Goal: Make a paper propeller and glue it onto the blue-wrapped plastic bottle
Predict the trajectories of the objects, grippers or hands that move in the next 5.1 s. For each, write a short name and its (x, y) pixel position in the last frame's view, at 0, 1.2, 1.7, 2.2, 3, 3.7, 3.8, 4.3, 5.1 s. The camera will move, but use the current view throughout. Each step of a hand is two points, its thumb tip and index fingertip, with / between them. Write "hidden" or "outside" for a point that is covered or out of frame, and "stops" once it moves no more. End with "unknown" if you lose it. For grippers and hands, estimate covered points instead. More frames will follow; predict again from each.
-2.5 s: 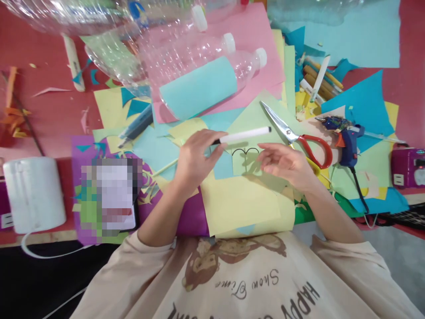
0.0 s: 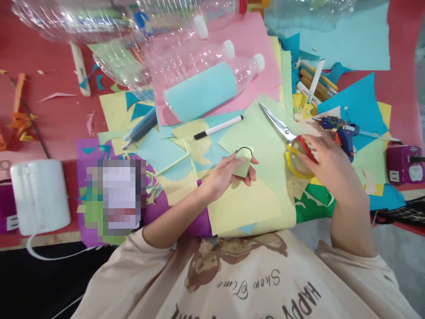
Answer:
scissors with red and yellow handles: (292, 138) hidden hidden (269, 189) (268, 188) (268, 184) (268, 184) (272, 184) (273, 184)
small light green paper blade: (243, 162) (236, 161) (236, 160) (237, 160) (237, 160) (237, 160) (236, 160) (234, 158) (229, 152)
left hand: (246, 158)/(255, 164) (242, 159)/(248, 166) (239, 156)/(241, 163) (242, 158)/(243, 165) unknown

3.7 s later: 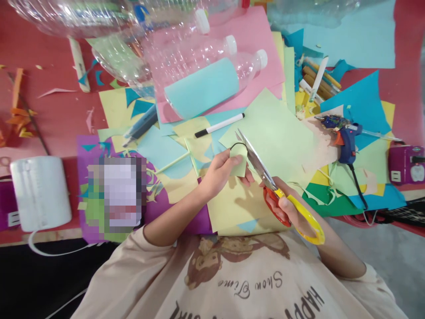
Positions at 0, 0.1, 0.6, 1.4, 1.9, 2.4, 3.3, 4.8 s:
scissors with red and yellow handles: (270, 183) (270, 183) (274, 183) (274, 183) (275, 185) (275, 187) (269, 187) (285, 179)
small light green paper blade: (238, 159) (238, 159) (236, 156) (231, 150) (227, 148) (223, 144) (225, 150) (221, 129)
left hand: (247, 157)/(243, 165) (246, 157)/(243, 165) (242, 155)/(242, 163) (236, 150)/(236, 158) (233, 148)/(234, 154) (228, 142)/(229, 149) (240, 155)/(239, 163) (226, 136)/(237, 141)
right hand: (276, 197)/(262, 192) (277, 198)/(262, 191) (280, 200)/(266, 190) (282, 201)/(264, 189) (281, 202)/(264, 190) (279, 203)/(265, 192) (282, 204)/(259, 194) (293, 186)/(272, 184)

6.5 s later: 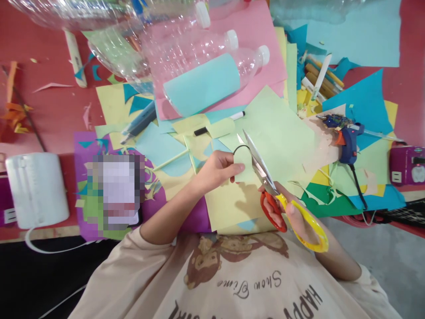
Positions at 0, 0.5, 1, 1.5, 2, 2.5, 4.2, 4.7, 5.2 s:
small light green paper blade: (243, 162) (244, 163) (242, 160) (240, 158) (238, 155) (234, 152) (227, 154) (228, 155) (227, 150)
left hand: (245, 169)/(239, 177) (246, 167)/(235, 177) (243, 164)/(236, 174) (241, 160)/(236, 170) (236, 154)/(225, 168) (232, 150)/(229, 163) (243, 157)/(244, 167) stops
right hand: (285, 201)/(259, 193) (286, 202)/(261, 194) (290, 202)/(265, 193) (291, 203)/(266, 193) (293, 204)/(268, 192) (291, 207)/(268, 193) (286, 207)/(258, 194) stops

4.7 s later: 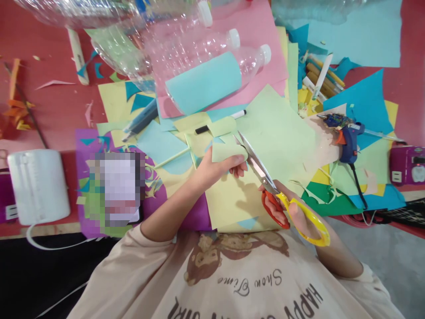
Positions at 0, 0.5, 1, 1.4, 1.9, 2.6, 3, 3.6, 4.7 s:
scissors with red and yellow handles: (272, 187) (272, 186) (273, 185) (273, 184) (275, 184) (296, 152) (290, 154) stops
small light green paper blade: (223, 126) (223, 126) (223, 126) (223, 126) (223, 126) (223, 126) (223, 126) (223, 126) (219, 115)
small light green paper blade: (229, 152) (229, 148) (228, 144) (230, 142) (231, 139) (236, 144) (242, 151) (245, 155) (267, 130)
left hand: (246, 157)/(243, 167) (244, 156)/(242, 166) (242, 155)/(241, 165) (241, 152)/(243, 165) (239, 148)/(242, 161) (244, 155)/(241, 161) (249, 160)/(239, 166) (253, 168)/(240, 173) (216, 126)/(212, 131)
right hand: (288, 203)/(260, 194) (288, 204)/(262, 194) (291, 206)/(264, 194) (289, 205)/(264, 194) (283, 202)/(264, 192) (290, 161)/(297, 149) (288, 167)/(298, 154) (253, 162)/(255, 161) (268, 129)/(273, 136)

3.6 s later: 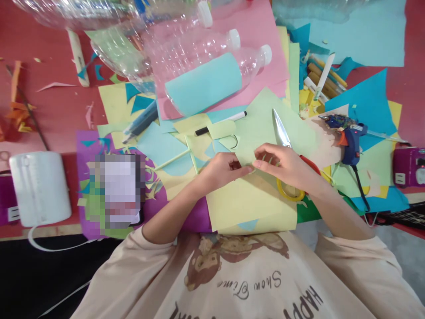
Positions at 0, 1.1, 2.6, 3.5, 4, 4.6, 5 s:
small light green paper blade: (222, 128) (217, 118) (242, 122) (246, 127) (247, 127) (241, 122) (242, 123)
small light green paper blade: (246, 157) (268, 132) (250, 152) (250, 159) (251, 160) (246, 156) (247, 156)
left hand: (254, 170)/(241, 175) (216, 127)/(212, 133) (243, 147)/(244, 134) (246, 152)/(256, 137) (246, 152)/(253, 134) (244, 148)/(246, 128) (241, 148)/(248, 130)
right hand: (253, 164)/(256, 163) (269, 131)/(273, 138) (247, 152)/(261, 157) (250, 147)/(260, 153) (250, 147)/(260, 153) (257, 139)/(255, 142) (314, 134)/(299, 140)

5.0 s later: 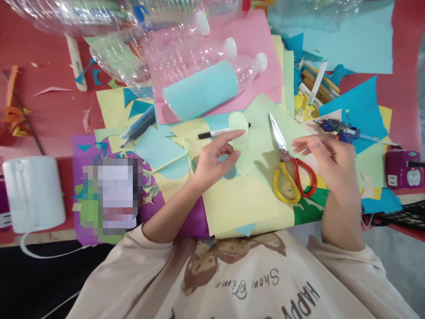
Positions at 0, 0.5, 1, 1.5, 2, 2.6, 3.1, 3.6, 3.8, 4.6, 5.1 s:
blue hot glue gun: (342, 131) (344, 136) (374, 126) (366, 152) (297, 162) (285, 162) (285, 160) (285, 157) (286, 156) (291, 155) (293, 155)
right hand: (308, 139)/(294, 144) (334, 151)/(342, 147) (354, 143)/(359, 140) (329, 167)/(334, 165) (286, 174)/(283, 177) (273, 174)/(275, 179) (273, 173)/(276, 177) (275, 172)/(277, 176) (275, 171)/(277, 177) (278, 170)/(282, 177) (280, 170)/(285, 178)

